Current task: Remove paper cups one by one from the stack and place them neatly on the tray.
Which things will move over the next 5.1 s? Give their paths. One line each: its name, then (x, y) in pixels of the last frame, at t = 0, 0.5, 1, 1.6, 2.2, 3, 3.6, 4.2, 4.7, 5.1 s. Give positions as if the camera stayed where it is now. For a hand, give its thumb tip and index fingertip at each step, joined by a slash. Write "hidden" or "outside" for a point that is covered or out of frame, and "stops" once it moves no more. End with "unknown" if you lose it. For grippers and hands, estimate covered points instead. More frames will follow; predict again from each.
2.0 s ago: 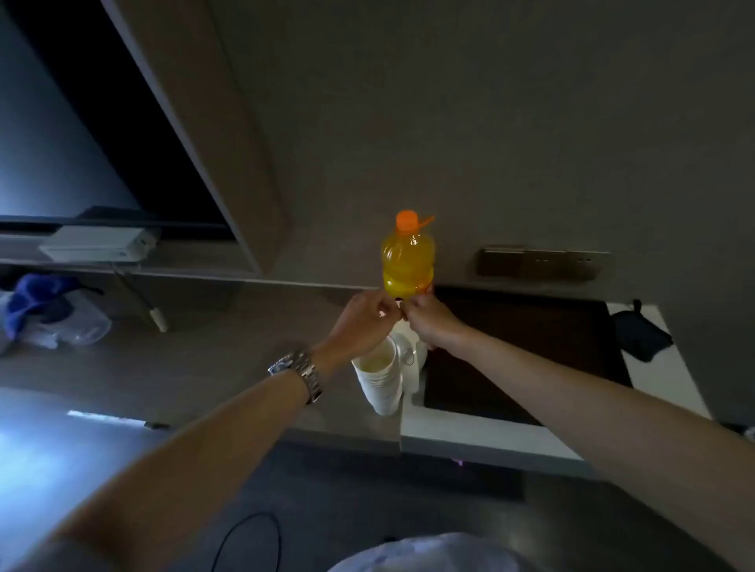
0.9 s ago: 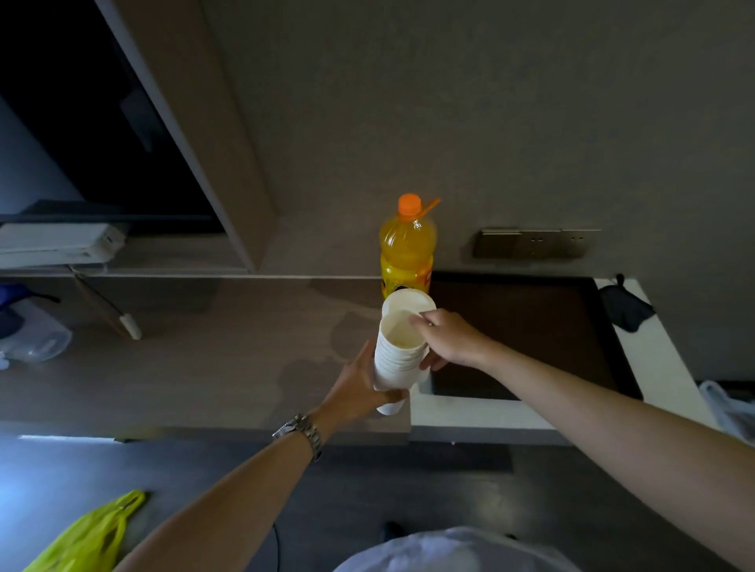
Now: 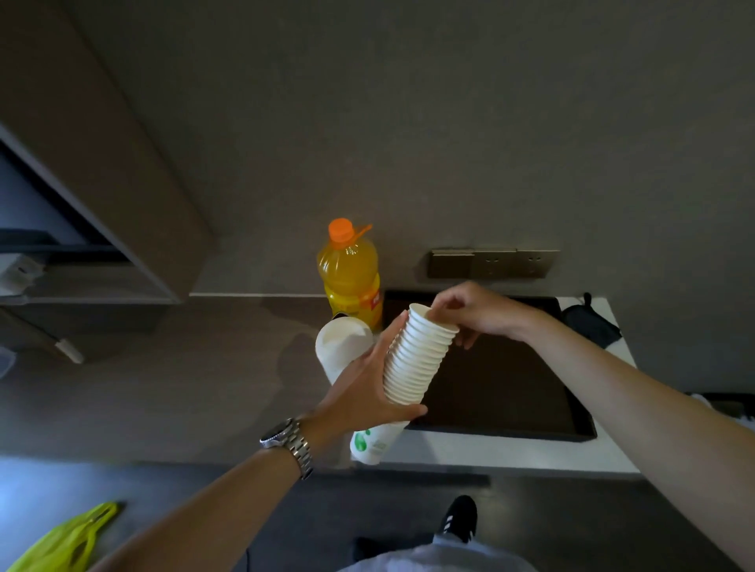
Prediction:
stack of white paper cups: (406, 380) (438, 371) (421, 367) (403, 364) (401, 360) (419, 357) (415, 375) stops
white paper cup: hidden (455, 301) (421, 285) (404, 296) stops
white paper cup: hidden hidden hidden hidden hidden (437, 307) (458, 292) (438, 301) stops
left hand: (429, 407)/(404, 311) (455, 387)/(429, 303) unknown
right hand: (423, 312)/(429, 324) (442, 286)/(445, 291) (439, 274)/(437, 277) (421, 296)/(416, 295) (421, 291)/(424, 308) (445, 303)/(442, 302) (482, 288)/(481, 285) (456, 302)/(456, 298) (454, 302)/(460, 303) (456, 293)/(458, 307)

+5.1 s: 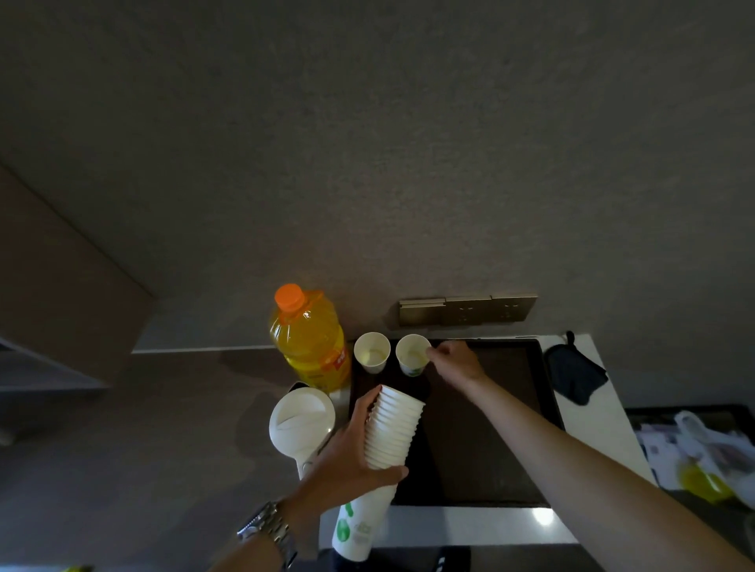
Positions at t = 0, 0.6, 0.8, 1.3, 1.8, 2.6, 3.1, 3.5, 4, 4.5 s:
stack of white paper cups: (377, 469) (393, 470) (397, 486) (409, 486) (413, 485) (415, 484) (435, 481) (451, 489) (461, 482) (465, 480)
white paper cup: hidden (424, 398) (442, 388) (466, 355) (456, 354) stops
white paper cup: hidden hidden hidden hidden hidden hidden (470, 418) (506, 380) (507, 357) (501, 354)
left hand: (411, 477)/(383, 386) (429, 481)/(405, 388) (435, 491)/(415, 397) (444, 498)/(424, 402) (449, 493)/(427, 400) (453, 494)/(434, 408) (476, 493)/(460, 406) (486, 493)/(467, 409) (497, 486)/(475, 404) (501, 486)/(475, 402)
right hand: (428, 349)/(431, 363) (428, 398)/(427, 399) (455, 371)/(448, 375) (493, 347)/(492, 350) (477, 354)/(475, 356) (450, 389)/(450, 398) (473, 417)/(472, 418) (530, 364)/(529, 368) (531, 353)/(532, 356) (521, 351)/(527, 355)

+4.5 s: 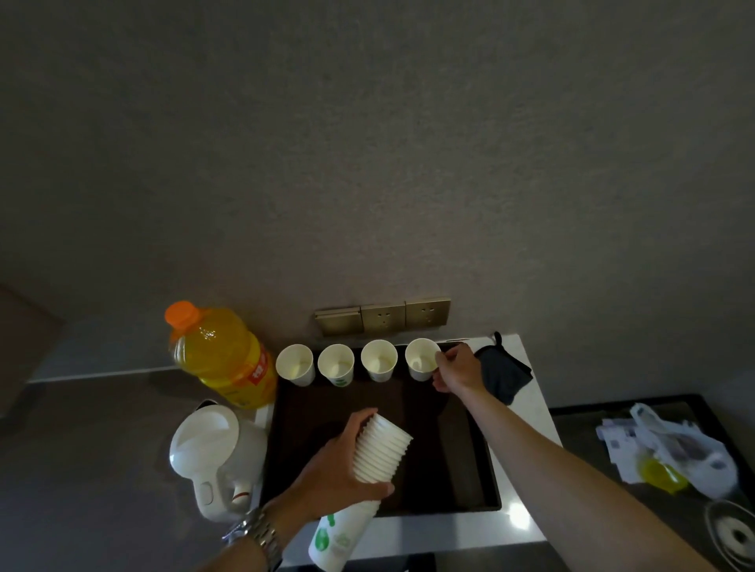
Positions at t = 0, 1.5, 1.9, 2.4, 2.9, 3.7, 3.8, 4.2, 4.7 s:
stack of white paper cups: (361, 489) (379, 500) (384, 504) (372, 509) (364, 510) (338, 504) (330, 508) (310, 518) (280, 543)
white paper cup: hidden (444, 402) (462, 370) (455, 359) stops
white paper cup: hidden hidden hidden hidden hidden hidden hidden (343, 455) (327, 407)
left hand: (396, 493)/(379, 409) (419, 503)/(404, 423) (424, 512)/(407, 429) (411, 518)/(391, 434) (405, 515)/(386, 434) (377, 502)/(357, 427) (367, 505)/(349, 440) (343, 521)/(329, 451) (320, 533)/(303, 463)
right hand: (440, 354)/(446, 358) (462, 387)/(463, 387) (490, 370)/(484, 374) (473, 364)/(473, 364) (467, 358)/(482, 365) (363, 422)/(372, 432) (359, 441)/(364, 442) (347, 449)/(349, 446) (360, 401)/(362, 396)

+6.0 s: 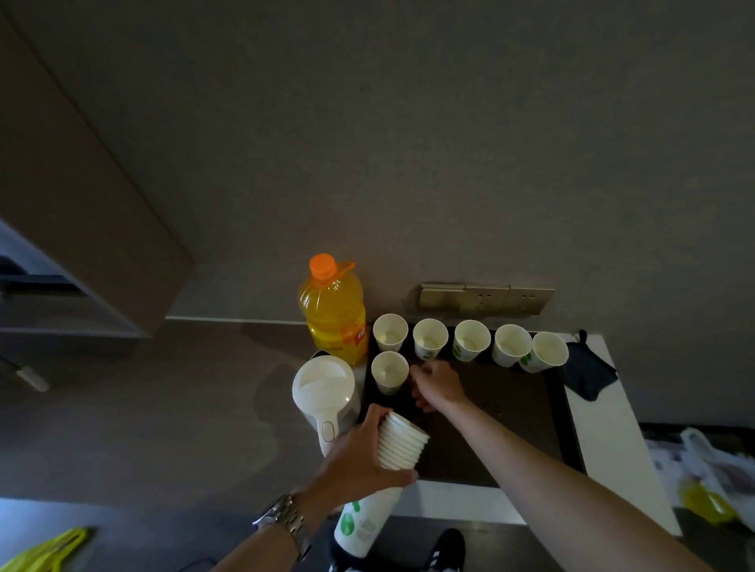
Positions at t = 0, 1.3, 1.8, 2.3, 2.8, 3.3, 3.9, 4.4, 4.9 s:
stack of white paper cups: (381, 482) (386, 479) (386, 477) (396, 464) (412, 466) (416, 469) (415, 468) (427, 461) (452, 458)
white paper cup: hidden hidden hidden hidden (442, 423) (489, 390) (473, 379) stops
left hand: (419, 477)/(394, 414) (426, 477)/(400, 416) (425, 476)/(400, 417) (435, 463)/(410, 405) (452, 472)/(431, 414) (459, 473)/(435, 414) (455, 474)/(430, 416) (470, 466)/(447, 407) (498, 464)/(470, 410)
right hand: (412, 367)/(414, 380) (459, 378)/(457, 372) (444, 373)/(452, 376) (420, 396)/(428, 412) (442, 421)/(445, 420) (508, 376)/(510, 373) (493, 383)/(496, 381) (467, 382)/(471, 393) (480, 416)/(488, 423)

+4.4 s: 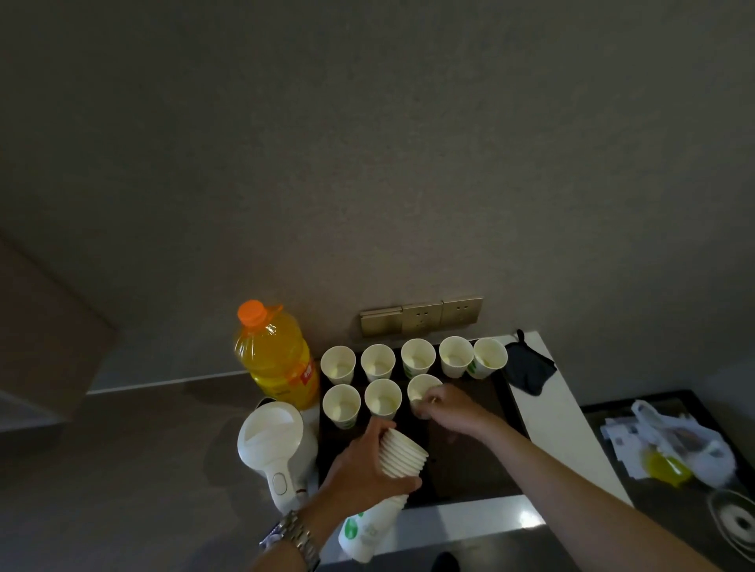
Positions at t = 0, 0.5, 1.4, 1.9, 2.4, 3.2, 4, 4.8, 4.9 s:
stack of white paper cups: (382, 492) (408, 483) (420, 486) (413, 486) (416, 471) (435, 485) (418, 487) (406, 474) (401, 475)
white paper cup: hidden (436, 436) (471, 393) (465, 391) stops
white paper cup: hidden hidden hidden hidden hidden (497, 437) (500, 390) stops
left hand: (424, 487)/(396, 431) (450, 479)/(418, 429) (460, 478)/(431, 429) (453, 478)/(425, 429) (456, 470)/(437, 415) (477, 491)/(453, 438) (460, 487)/(433, 437) (442, 469)/(421, 423) (438, 468)/(418, 421)
right hand: (414, 401)/(421, 411) (431, 433)/(438, 438) (493, 387)/(496, 392) (477, 377)/(491, 392) (429, 415)/(435, 430) (511, 420)/(516, 421) (512, 396)/(518, 396) (430, 430)/(440, 447) (427, 440)/(430, 451)

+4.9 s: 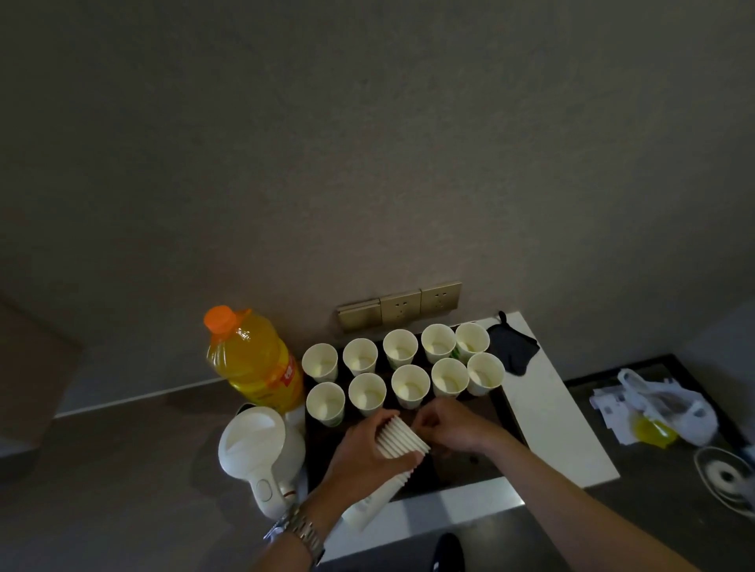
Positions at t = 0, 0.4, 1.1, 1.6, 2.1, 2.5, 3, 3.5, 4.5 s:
stack of white paper cups: (387, 469) (379, 481) (322, 545) (317, 553) (316, 545) (329, 532) (359, 545) (353, 552) (340, 547)
white paper cup: hidden (405, 443) (349, 443) (331, 447) (328, 452) stops
white paper cup: hidden hidden hidden hidden hidden (362, 494) (388, 492) (393, 475) (382, 439)
left hand: (422, 459)/(401, 413) (413, 473)/(389, 432) (355, 510)/(326, 482) (350, 521)/(323, 488) (350, 525)/(329, 483) (358, 523)/(343, 464) (389, 530)/(368, 482) (386, 520)/(363, 482) (366, 524)/(343, 492)
right hand: (411, 431)/(415, 442) (410, 442)/(414, 444) (368, 423)/(370, 423) (346, 433)/(354, 434) (346, 431)/(355, 448) (361, 493)/(362, 494) (388, 493)/(388, 493) (388, 467)/(387, 465) (401, 433)/(402, 432)

